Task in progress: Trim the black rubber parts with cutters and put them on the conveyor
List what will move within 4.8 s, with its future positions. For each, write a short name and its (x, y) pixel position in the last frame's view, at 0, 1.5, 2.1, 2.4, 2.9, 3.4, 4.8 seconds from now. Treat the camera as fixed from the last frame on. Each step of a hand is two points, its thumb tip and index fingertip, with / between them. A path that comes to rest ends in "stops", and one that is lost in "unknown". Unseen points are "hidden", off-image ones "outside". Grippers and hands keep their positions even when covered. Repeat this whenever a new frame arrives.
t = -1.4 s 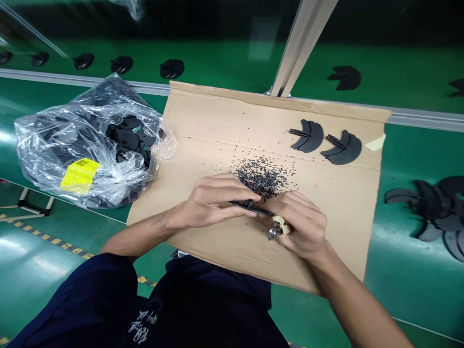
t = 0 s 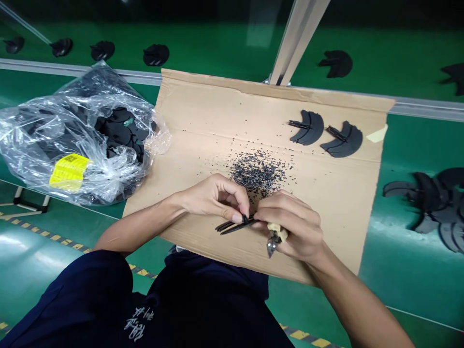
black rubber part: (236, 223) (244, 199) (243, 197) (241, 187) (250, 195) (246, 197) (251, 209)
cutters with pale yellow handles: (275, 237) (270, 200) (270, 193) (274, 194) (256, 224) (275, 196) (270, 204)
left hand: (246, 224)/(245, 216) (248, 206)/(262, 191) (248, 199)/(261, 189) (249, 195)/(256, 182) (242, 189)/(254, 187) (241, 193)/(253, 185) (244, 207)/(259, 198)
right hand: (252, 221)/(254, 221) (271, 192)/(267, 193) (277, 187)/(272, 184) (263, 192)/(262, 184) (257, 203)/(254, 205) (277, 187)/(269, 183) (269, 190)/(268, 194)

